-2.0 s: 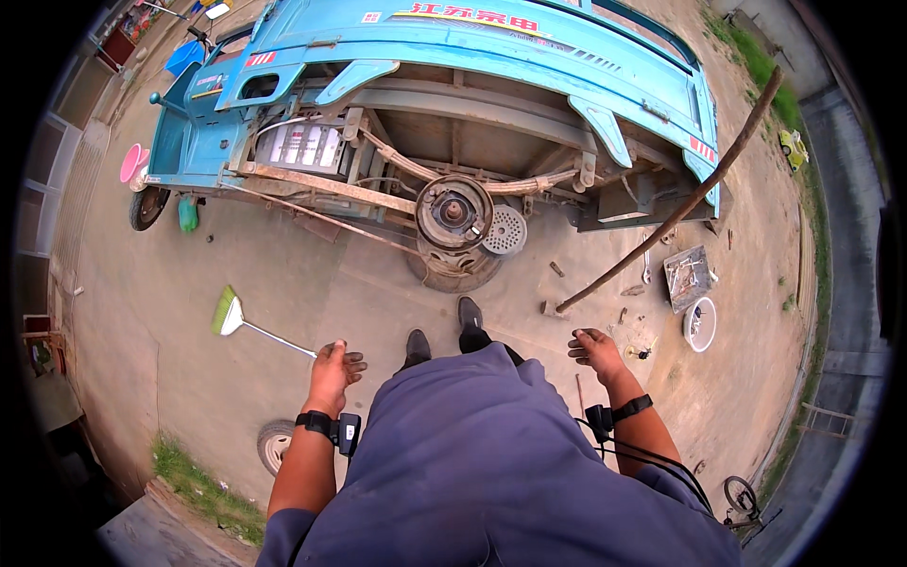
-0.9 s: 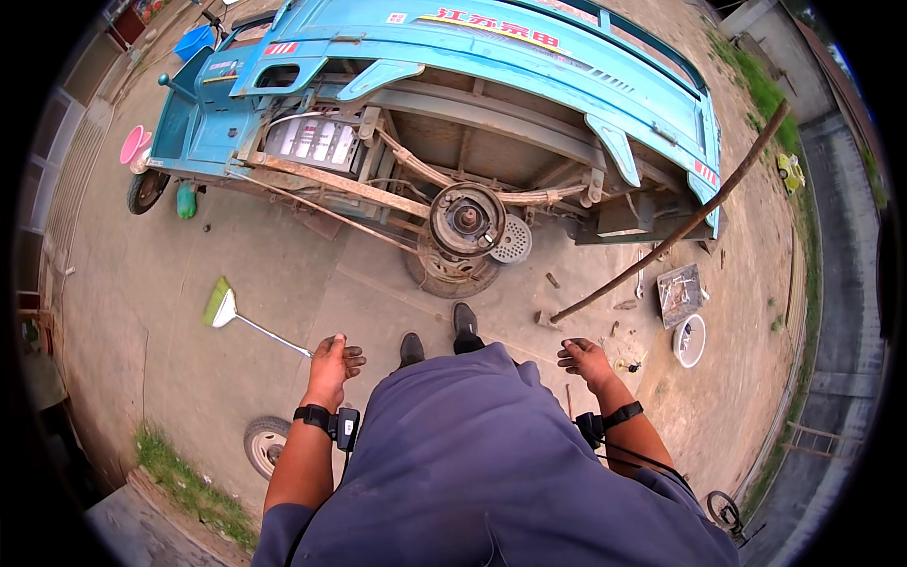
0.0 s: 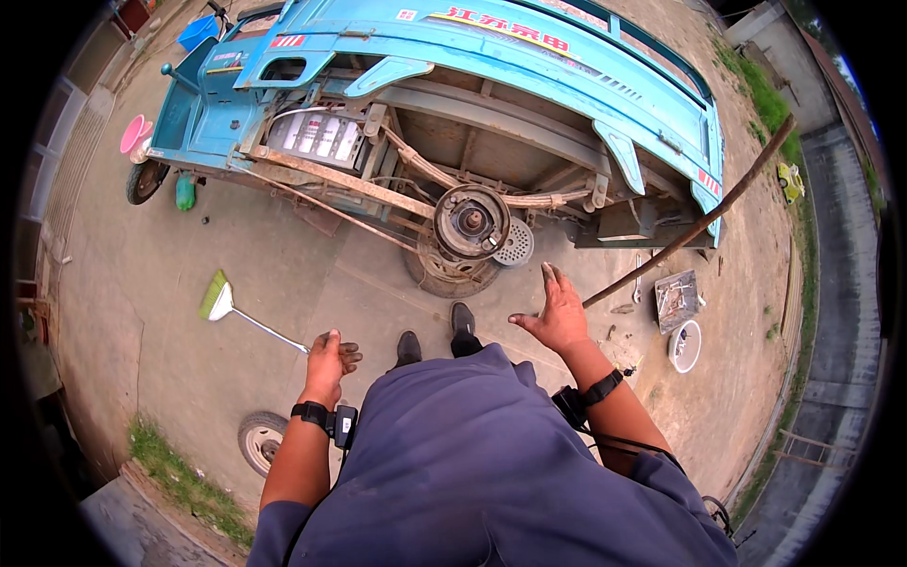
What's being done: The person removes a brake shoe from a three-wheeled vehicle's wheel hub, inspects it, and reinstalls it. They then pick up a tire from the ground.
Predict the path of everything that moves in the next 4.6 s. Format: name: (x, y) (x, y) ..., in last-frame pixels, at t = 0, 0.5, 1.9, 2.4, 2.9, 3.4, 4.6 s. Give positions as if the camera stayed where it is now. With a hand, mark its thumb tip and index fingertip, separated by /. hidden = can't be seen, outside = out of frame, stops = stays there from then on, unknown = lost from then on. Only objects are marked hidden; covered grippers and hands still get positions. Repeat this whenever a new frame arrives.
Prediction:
left hand: (333, 331)/(339, 335) (318, 348)/(326, 352) (313, 344)/(321, 350) (325, 367)/(331, 369) (380, 427)/(381, 425) (362, 460)/(364, 455) (365, 498)/(370, 496)
right hand: (513, 318)/(547, 265) (452, 259)/(493, 189) (506, 277)/(535, 235) (528, 354)/(536, 336) (566, 380)/(570, 370) (548, 383)/(548, 377) (464, 292)/(466, 286)

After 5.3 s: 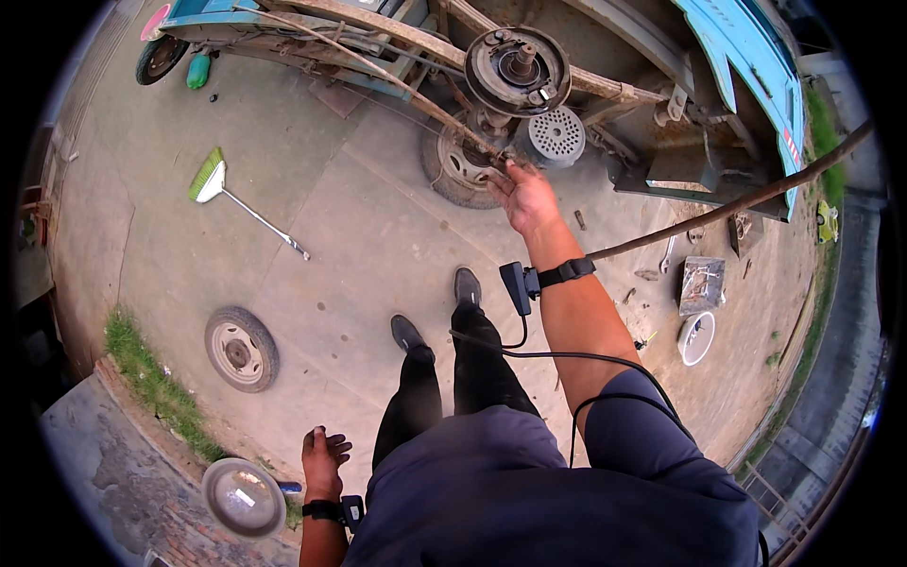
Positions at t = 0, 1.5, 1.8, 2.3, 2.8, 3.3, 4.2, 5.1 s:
left hand: (316, 428)/(324, 427) (314, 425)/(322, 423) (313, 425)/(321, 423) (310, 423)/(318, 422) (308, 422)/(318, 421) (309, 423)/(316, 420) (299, 419)/(308, 414) (283, 435)/(296, 429)
right hand: (507, 160)/(508, 155) (540, 212)/(538, 212) (506, 268)/(505, 266) (493, 311)/(495, 310) (487, 311)/(490, 309) (485, 313)/(488, 311) (493, 310)/(495, 304) (432, 277)/(435, 271)

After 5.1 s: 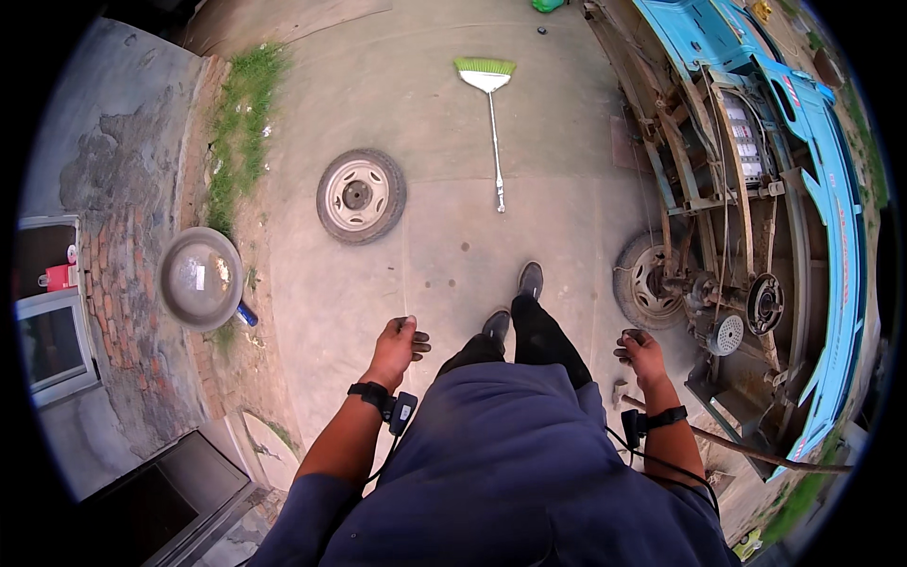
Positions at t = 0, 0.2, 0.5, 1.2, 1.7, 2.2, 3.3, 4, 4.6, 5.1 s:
left hand: (411, 317)/(414, 321) (407, 304)/(410, 311) (403, 291)/(407, 298) (319, 238)/(325, 248) (370, 235)/(370, 244) (377, 253)/(378, 263) (283, 199)/(287, 210) (287, 162)/(287, 163) (354, 150)/(353, 149) (352, 139)/(353, 150)
right hand: (625, 337)/(623, 334) (625, 315)/(623, 314) (629, 286)/(628, 286) (526, 283)/(532, 284) (571, 338)/(569, 339) (591, 331)/(589, 331) (470, 239)/(473, 242) (388, 224)/(401, 230) (394, 226)/(406, 238) (404, 226)/(405, 237)

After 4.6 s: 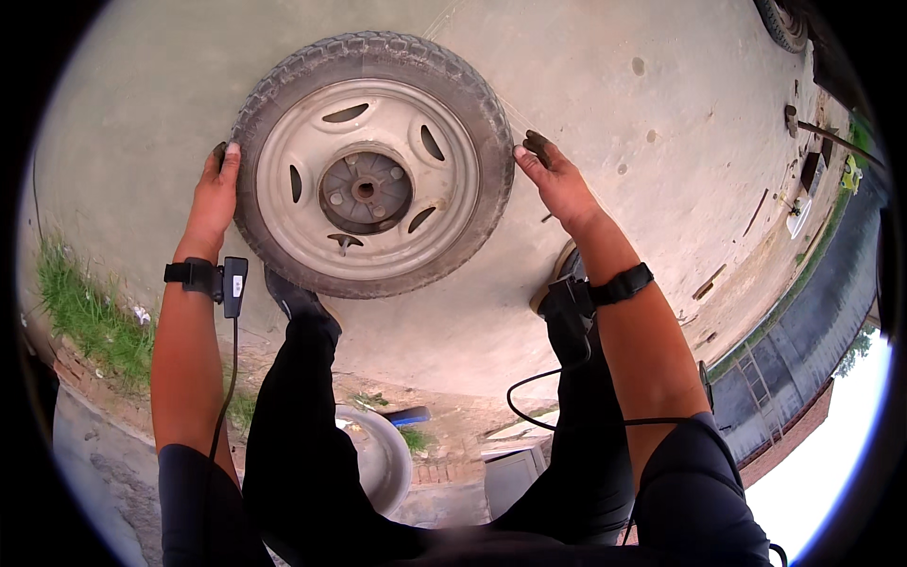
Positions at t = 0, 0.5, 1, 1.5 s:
loose wheel with black tire and beige rim: (371, 170) (367, 159) (451, 277) (441, 315)
left hand: (229, 146)/(225, 150) (195, 142)/(227, 151) (230, 261)/(246, 234) (317, 321)/(315, 313)
right hand: (514, 148)/(528, 139) (526, 127)/(514, 137) (619, 217)/(593, 203) (567, 274)/(544, 271)

